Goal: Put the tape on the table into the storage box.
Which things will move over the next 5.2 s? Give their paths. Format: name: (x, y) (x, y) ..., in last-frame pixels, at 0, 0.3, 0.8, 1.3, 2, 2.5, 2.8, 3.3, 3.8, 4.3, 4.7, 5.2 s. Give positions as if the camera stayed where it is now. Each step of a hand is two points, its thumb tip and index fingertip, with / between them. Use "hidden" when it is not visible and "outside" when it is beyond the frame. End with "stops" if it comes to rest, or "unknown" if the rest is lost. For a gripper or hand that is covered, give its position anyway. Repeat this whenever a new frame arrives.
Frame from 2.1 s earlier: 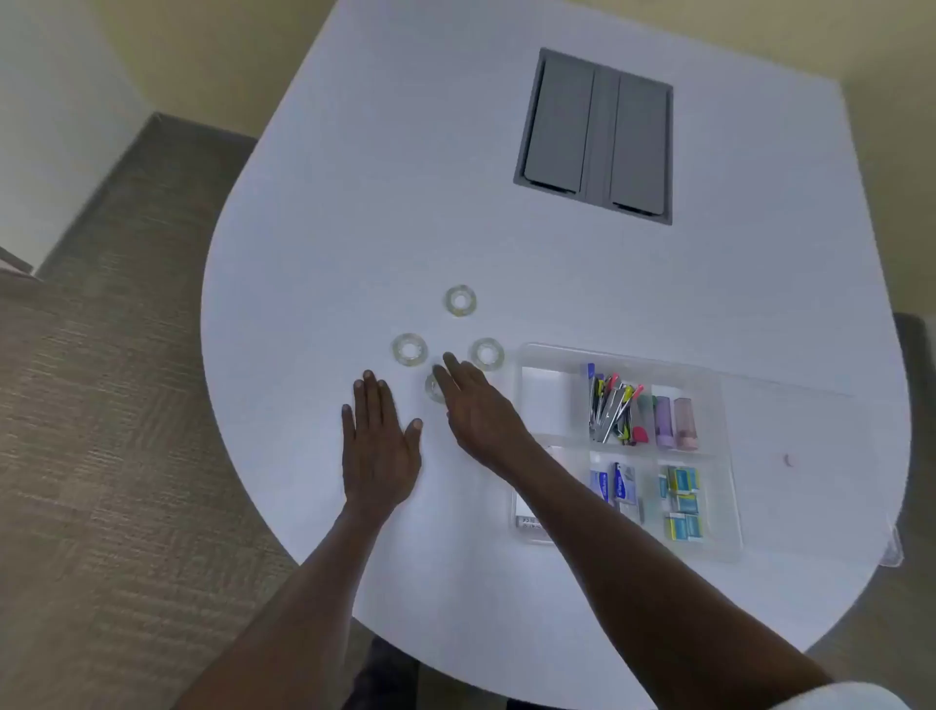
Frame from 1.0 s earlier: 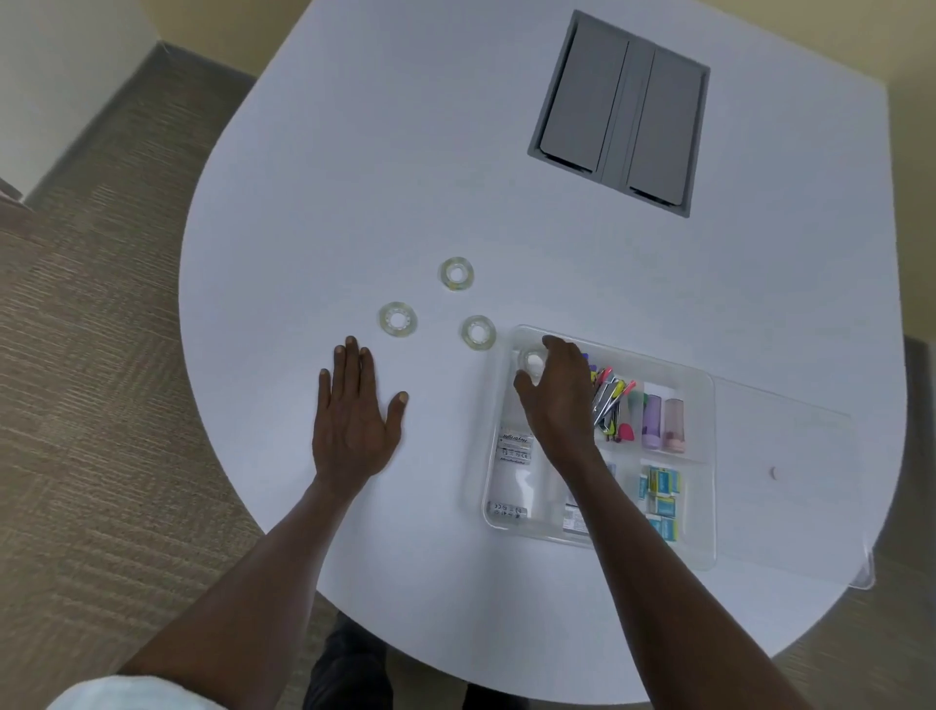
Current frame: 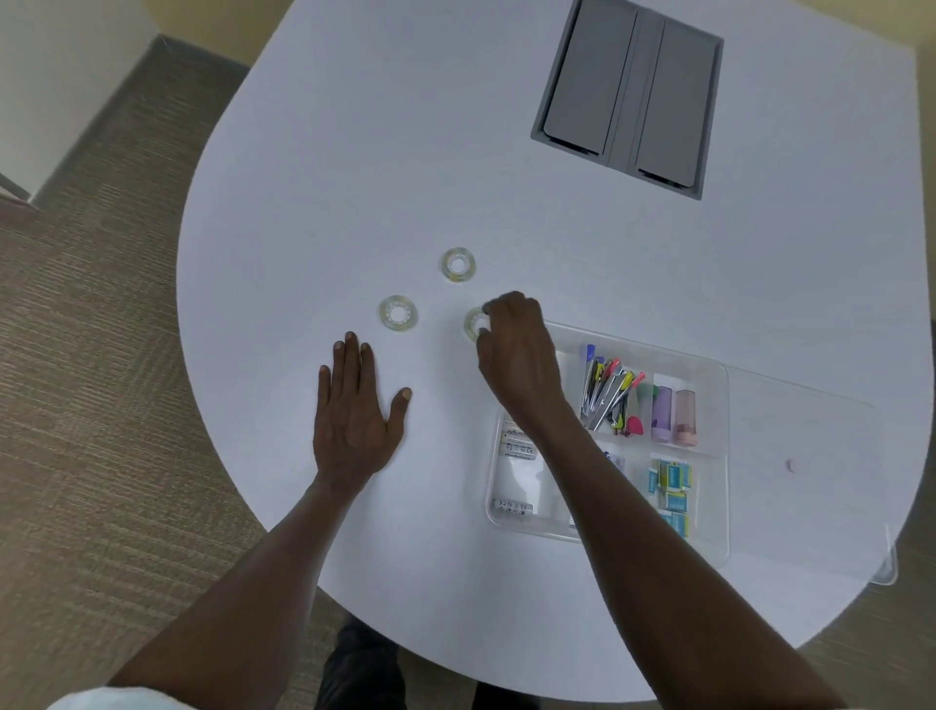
clear tape roll: (478, 324) (477, 322) (488, 304) (538, 384) (526, 398) stops
clear tape roll: (398, 313) (398, 313) (398, 313) (398, 313) (398, 313) (398, 313) (398, 313) (397, 311) (486, 311) (542, 362) (536, 357) (533, 356)
right hand: (499, 336)/(493, 321) (491, 335)/(484, 318) (493, 328)/(486, 282) (520, 396)/(542, 369) (513, 407)/(542, 385) (534, 368)/(559, 351) (470, 339)/(476, 332) (405, 330)/(385, 309) (480, 327)/(486, 282) (534, 376)/(556, 361) (530, 366)/(551, 357) (521, 368)/(547, 349)

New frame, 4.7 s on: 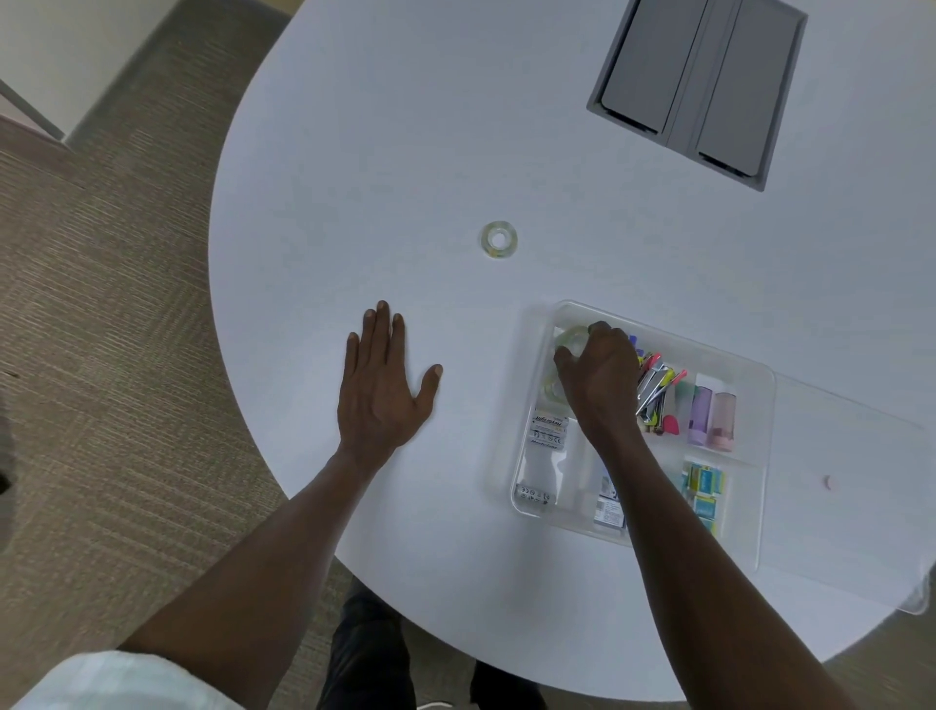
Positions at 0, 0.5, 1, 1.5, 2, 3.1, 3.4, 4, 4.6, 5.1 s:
clear tape roll: (499, 239) (499, 239) (499, 239) (499, 239) (496, 241) (609, 337) (585, 371) (562, 380) stops
right hand: (567, 353)/(589, 345) (557, 354)/(586, 337) (563, 355)/(590, 334) (569, 340)/(595, 325) (509, 273)/(499, 226) (588, 339)/(623, 314) (566, 377)/(601, 365) (540, 402)/(606, 355) (546, 389)/(605, 347) (564, 374)/(594, 355)

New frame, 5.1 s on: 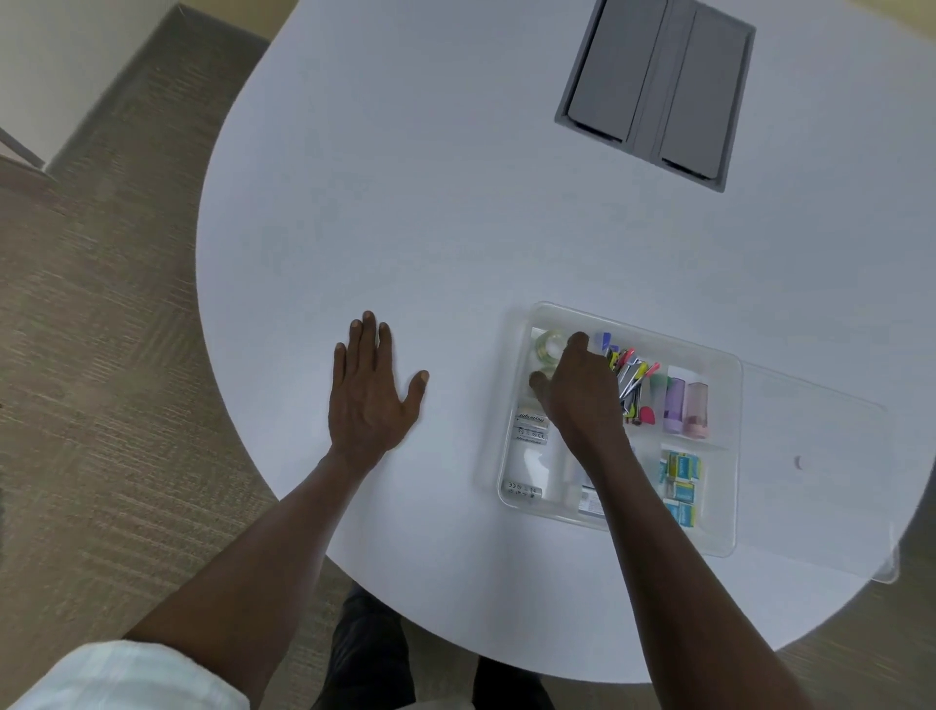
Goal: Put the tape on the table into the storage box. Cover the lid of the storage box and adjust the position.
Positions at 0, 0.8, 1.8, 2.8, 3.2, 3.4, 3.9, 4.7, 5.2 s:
clear plastic box lid: (810, 466) (810, 466) (844, 473) outside outside outside (834, 239) (638, 437) (632, 438)
left hand: (418, 372)/(376, 328) (574, 369)/(541, 335) (708, 444)/(696, 411) (728, 440)/(725, 410) (772, 385)/(762, 355) (770, 314)/(750, 288) (613, 263)/(622, 252) (512, 420)/(510, 389) (512, 421)/(506, 397)
right hand: (545, 371)/(573, 351) (748, 423)/(743, 429) (747, 517)/(758, 512) (855, 526)/(874, 515) outside outside outside (745, 533)/(778, 566) (744, 537)/(737, 553)

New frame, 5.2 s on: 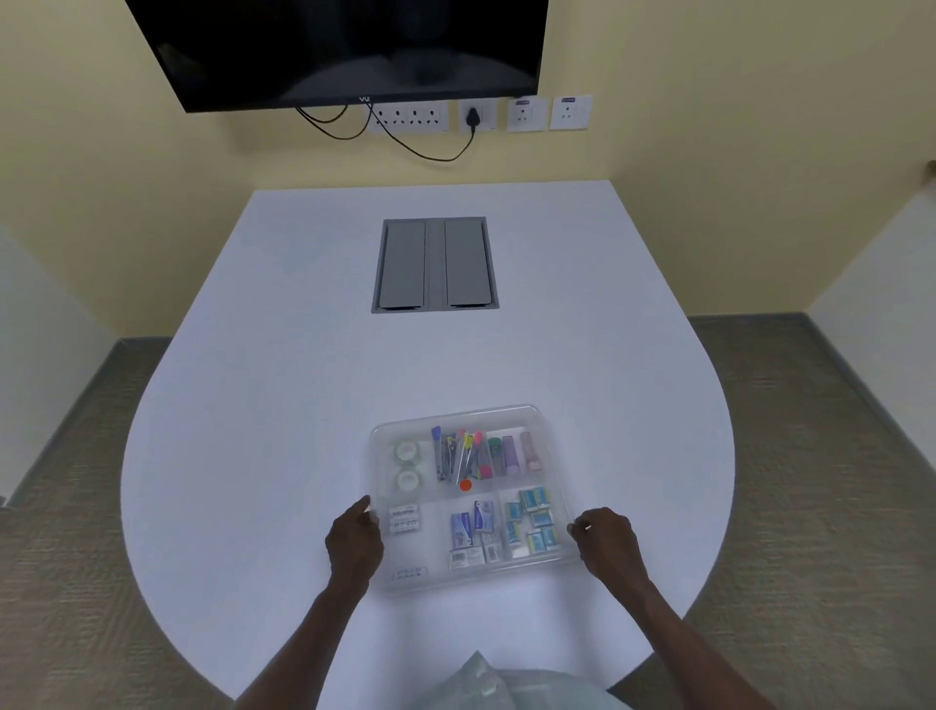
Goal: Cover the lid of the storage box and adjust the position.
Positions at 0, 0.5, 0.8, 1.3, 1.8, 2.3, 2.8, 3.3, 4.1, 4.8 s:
left hand: (371, 517)/(368, 503) (392, 584)/(389, 573) (392, 594)/(385, 582) (448, 569)/(391, 515) (464, 570)/(385, 511) (454, 559)/(380, 475) (455, 551)/(380, 471) (430, 523)/(399, 424) (427, 496)/(446, 419) (430, 486)/(450, 417)
right hand: (573, 527)/(577, 544) (563, 538)/(582, 559) (564, 548)/(592, 548) (499, 552)/(544, 485) (486, 562)/(536, 491) (493, 537)/(536, 455) (489, 520)/(534, 451) (498, 497)/(502, 412) (495, 493)/(523, 405) (505, 495)/(467, 411)

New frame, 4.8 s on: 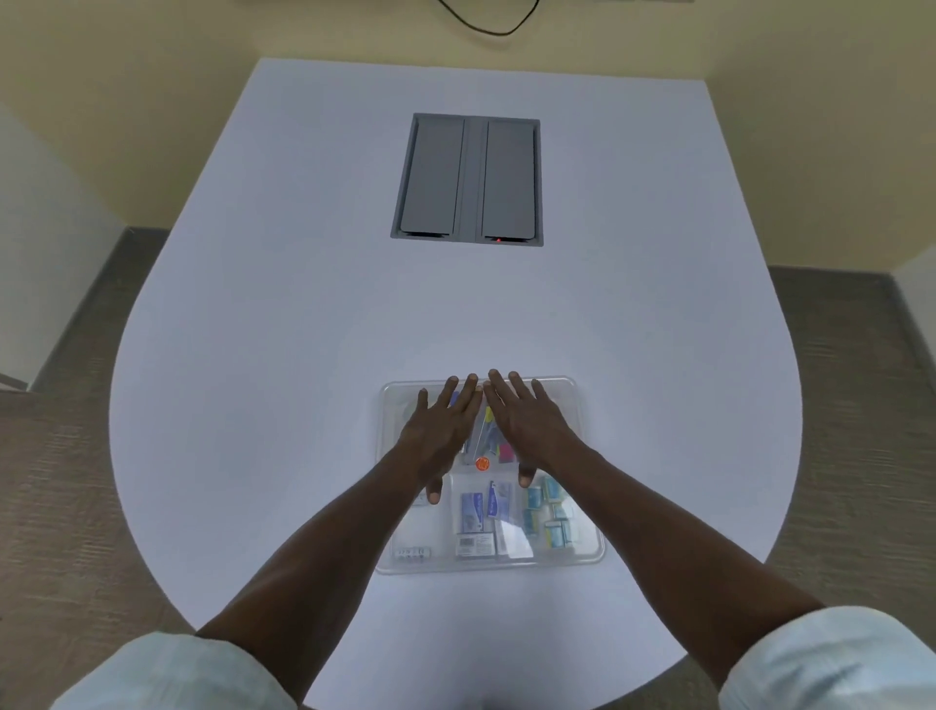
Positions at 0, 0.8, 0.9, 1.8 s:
left hand: (442, 458)/(473, 383) (442, 498)/(384, 410) (440, 498)/(375, 431) (479, 573)/(374, 475)
right hand: (526, 480)/(493, 379) (517, 466)/(576, 394) (523, 481)/(579, 417) (497, 556)/(539, 494)

